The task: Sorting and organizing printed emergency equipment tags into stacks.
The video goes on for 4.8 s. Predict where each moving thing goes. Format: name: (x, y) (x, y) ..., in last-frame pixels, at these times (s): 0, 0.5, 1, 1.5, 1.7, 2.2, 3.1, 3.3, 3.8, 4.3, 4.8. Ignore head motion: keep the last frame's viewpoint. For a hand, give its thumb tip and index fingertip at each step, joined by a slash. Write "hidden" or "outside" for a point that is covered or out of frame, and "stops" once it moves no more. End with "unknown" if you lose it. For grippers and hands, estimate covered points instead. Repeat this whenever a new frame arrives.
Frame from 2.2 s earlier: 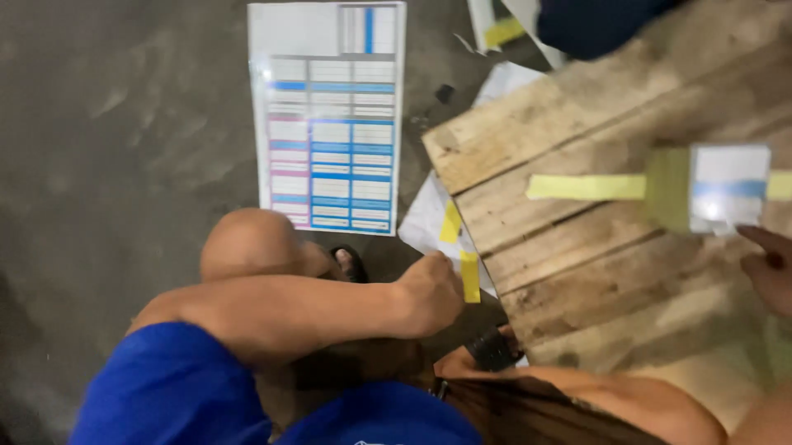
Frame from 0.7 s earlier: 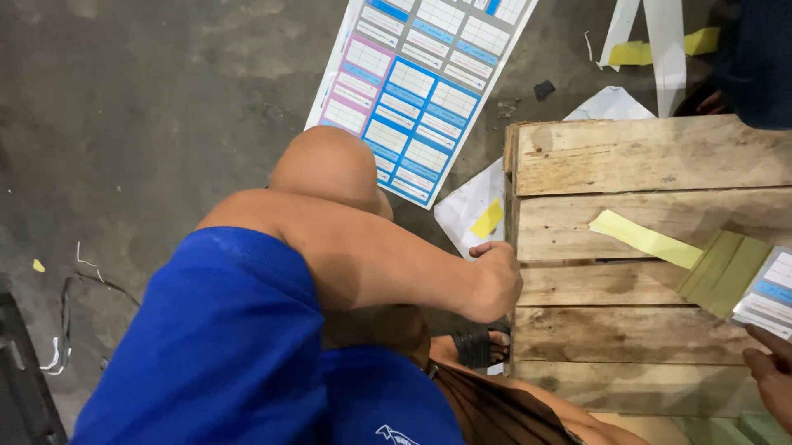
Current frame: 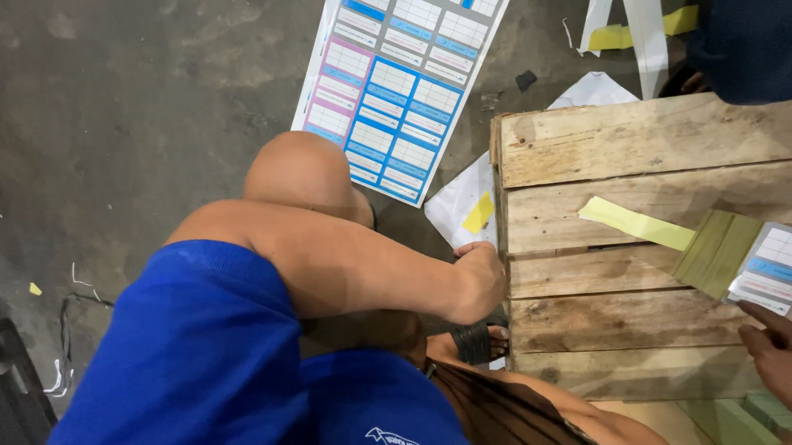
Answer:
left hand: (458, 296)/(468, 281) (461, 296)/(468, 281) (466, 299)/(473, 283) (461, 298)/(469, 284) (473, 276)/(474, 274) (461, 113)/(451, 62) (449, 91)/(437, 52) (450, 91)/(436, 51) (411, 40)/(388, 28) (472, 30)/(467, 32) (549, 43)/(543, 16)
right hand: (745, 329)/(745, 307) (745, 329)/(746, 307) (746, 328)/(747, 307) (752, 331)/(752, 309) (753, 329)/(756, 308) (757, 324)/(767, 299) (773, 350)/(782, 325) (769, 353)/(777, 325) (762, 359)/(772, 331) (753, 363)/(767, 337) (755, 360)/(766, 331)

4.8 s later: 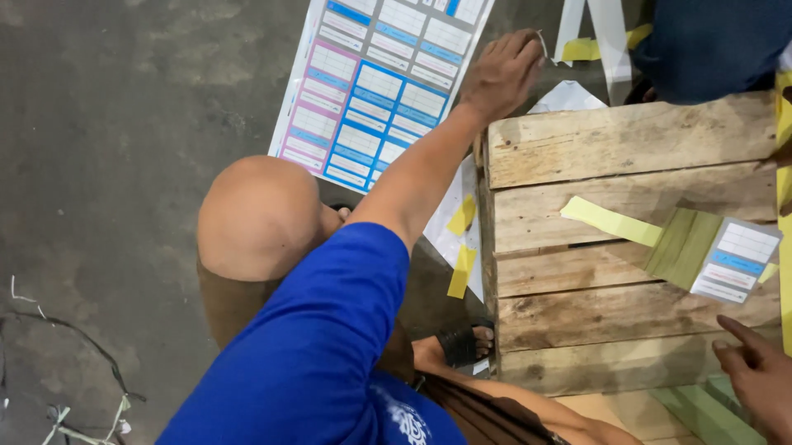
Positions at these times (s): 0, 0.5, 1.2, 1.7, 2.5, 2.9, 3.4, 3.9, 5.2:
left hand: (533, 53)/(526, 28) (587, 116)/(565, 110) stops
right hand: (716, 348)/(722, 321) (708, 338)/(719, 319) (713, 341)/(714, 333) stops

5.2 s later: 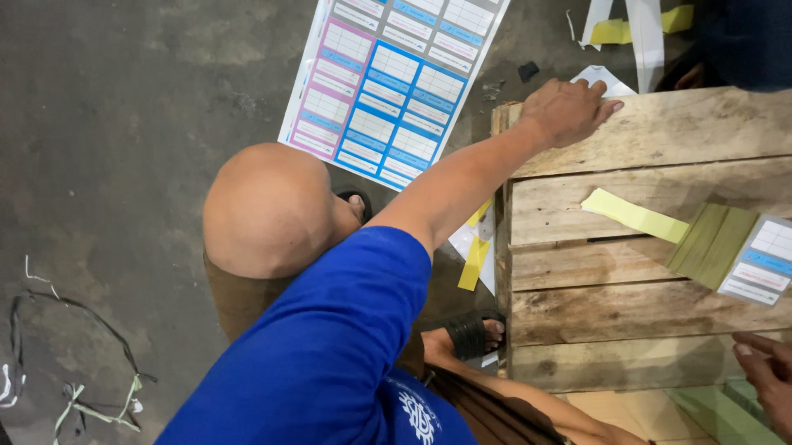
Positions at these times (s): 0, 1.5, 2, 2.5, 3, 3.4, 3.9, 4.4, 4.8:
left hand: (618, 103)/(593, 99) (471, 53)/(454, 52) (469, 63)/(452, 64) (453, 42)/(439, 46) (461, 50)/(445, 61) (456, 53)/(439, 62) (456, 60)/(443, 70) (450, 57)/(439, 63) (463, 59)/(454, 69)
right hand: (739, 344)/(741, 337) (720, 313)/(754, 285) (731, 334)/(765, 314) (732, 340)/(763, 316) (758, 359)/outside (758, 359)/outside (749, 357)/(788, 322) (712, 335)/(743, 313) (720, 338)/(752, 312)

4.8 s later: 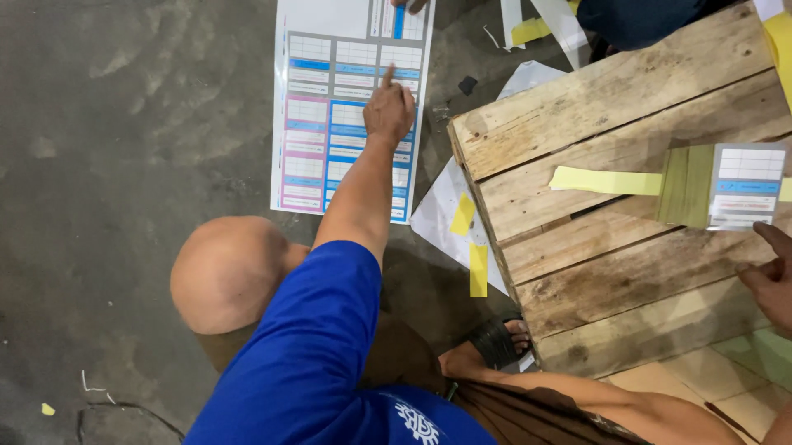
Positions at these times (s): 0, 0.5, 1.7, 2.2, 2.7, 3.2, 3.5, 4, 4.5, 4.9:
left hand: (402, 87)/(399, 98) (398, 92)/(394, 100) (394, 89)/(390, 96) (341, 76)/(333, 93) (370, 75)/(370, 84) (425, 93)/(421, 103) (427, 96)/(424, 105) (428, 100)/(424, 110) (363, 75)/(362, 86) (345, 70)/(343, 85)
right hand: (740, 268)/(762, 233) (747, 272)/(770, 232) (752, 274)/(776, 235) (749, 273)/(771, 236) (743, 267)/(765, 236) (753, 267)/(779, 243) (751, 268)/(773, 242) (752, 267)/(773, 241) (750, 271)/(770, 242) (737, 264)/(759, 235)

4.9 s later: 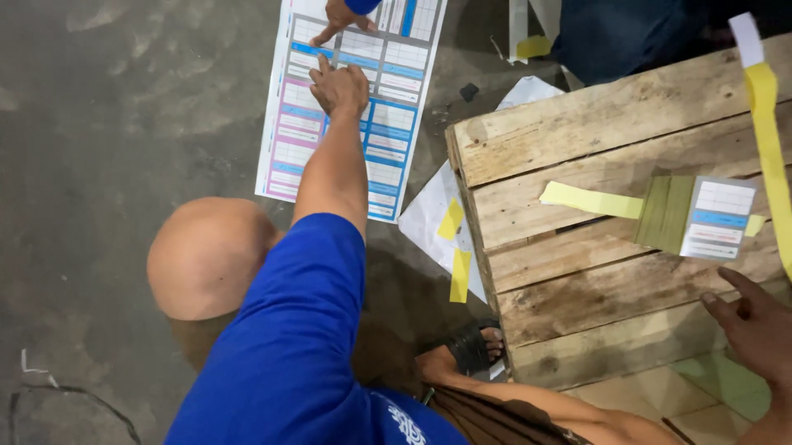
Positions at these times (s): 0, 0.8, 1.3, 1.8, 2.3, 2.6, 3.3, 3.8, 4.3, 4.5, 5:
left hand: (352, 65)/(346, 81) (423, 60)/(410, 69) (449, 65)/(445, 63) (542, 80)/(522, 103) (677, 258)/(648, 259) (644, 263)/(621, 260) (613, 290)/(602, 284) (574, 270)/(564, 260) (599, 302)/(586, 291) (579, 346)/(558, 324) (510, 287)/(505, 283)
right hand: (707, 298)/(728, 273) (703, 302)/(722, 276) (712, 313)/(731, 286) (737, 318)/(751, 313) outside (662, 310)/(662, 311) (626, 326)/(625, 319) (477, 398)/(474, 391) outside (656, 351)/(671, 347) (595, 296)/(648, 283)

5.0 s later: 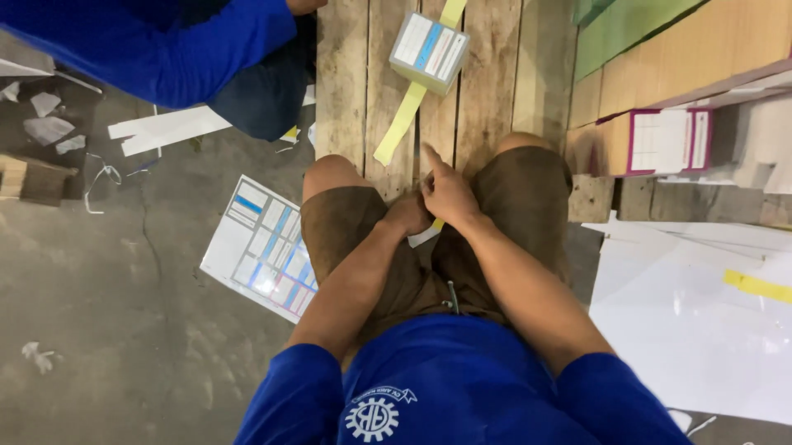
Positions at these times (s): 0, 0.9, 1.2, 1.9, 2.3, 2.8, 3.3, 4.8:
stack of grey and blue printed tags: (428, 51) (428, 51) (433, 51) (423, 49) (402, 42) (433, 57) (409, 44) (419, 47)
left hand: (432, 212)/(432, 211) (466, 80)/(415, 28) (464, 79)/(416, 7) (448, 80)/(412, 1) (422, 53)/(383, 3) (455, 87)/(426, 5) (441, 50)/(405, 11) (444, 75)/(411, 5)
right hand: (425, 181)/(426, 141) (473, 121)/(494, 99) (471, 122)/(488, 103) (470, 118)/(479, 106) (466, 119)/(475, 106) (465, 121)/(473, 108) (464, 121)/(468, 109) (459, 122)/(463, 110)

